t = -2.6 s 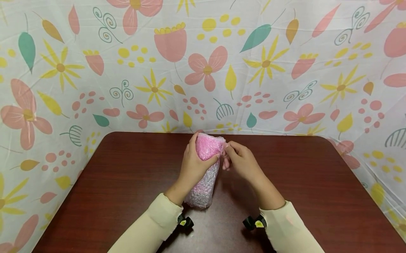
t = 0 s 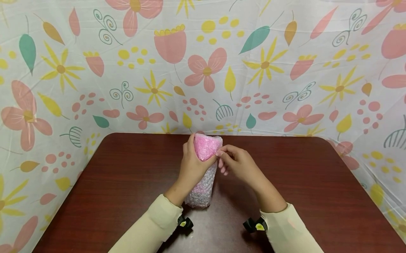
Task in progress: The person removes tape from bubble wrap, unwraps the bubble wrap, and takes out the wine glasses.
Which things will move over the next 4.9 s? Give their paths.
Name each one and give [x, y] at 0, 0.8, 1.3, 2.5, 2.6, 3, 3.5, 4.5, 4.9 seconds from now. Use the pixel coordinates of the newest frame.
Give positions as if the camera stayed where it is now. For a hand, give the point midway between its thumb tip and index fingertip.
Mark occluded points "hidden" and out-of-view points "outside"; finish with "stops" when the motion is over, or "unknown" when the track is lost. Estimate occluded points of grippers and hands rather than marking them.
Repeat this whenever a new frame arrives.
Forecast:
left hand: [214, 143] [216, 145] [215, 145] [212, 142] [211, 142] [213, 143] [211, 143] [213, 140] [205, 135]

